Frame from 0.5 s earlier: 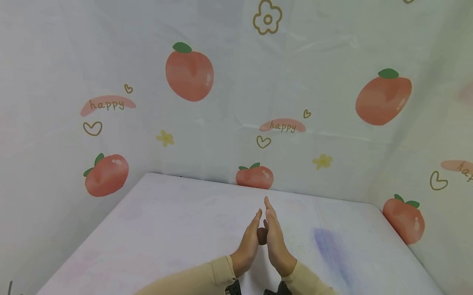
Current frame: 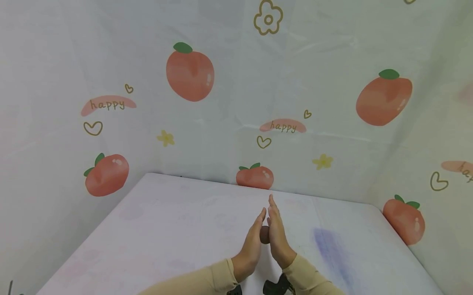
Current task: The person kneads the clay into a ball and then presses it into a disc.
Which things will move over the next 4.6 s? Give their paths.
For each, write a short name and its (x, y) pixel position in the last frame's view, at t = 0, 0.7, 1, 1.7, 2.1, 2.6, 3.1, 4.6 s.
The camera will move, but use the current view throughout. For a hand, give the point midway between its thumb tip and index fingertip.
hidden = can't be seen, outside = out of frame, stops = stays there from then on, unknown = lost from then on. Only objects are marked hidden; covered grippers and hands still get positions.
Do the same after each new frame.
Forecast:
left hand: (261, 213) (252, 204) (252, 209) (258, 215) (260, 214) (253, 206) (256, 211) (257, 213)
right hand: (268, 203) (259, 214) (258, 213) (267, 202) (269, 204) (261, 211) (264, 206) (264, 208)

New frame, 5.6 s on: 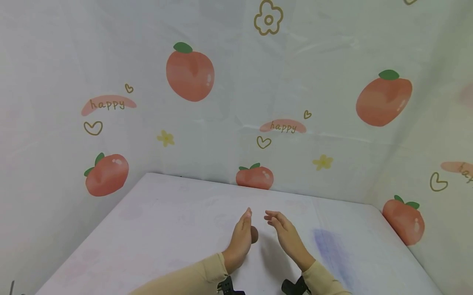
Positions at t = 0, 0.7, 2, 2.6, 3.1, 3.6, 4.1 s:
brown clay ball: (253, 234) (244, 238) hidden hidden hidden hidden hidden
left hand: (248, 212) (250, 217) (257, 235) (259, 238) unknown
right hand: (266, 215) (268, 231) (265, 227) (267, 222) (267, 222) (267, 223) (266, 226)

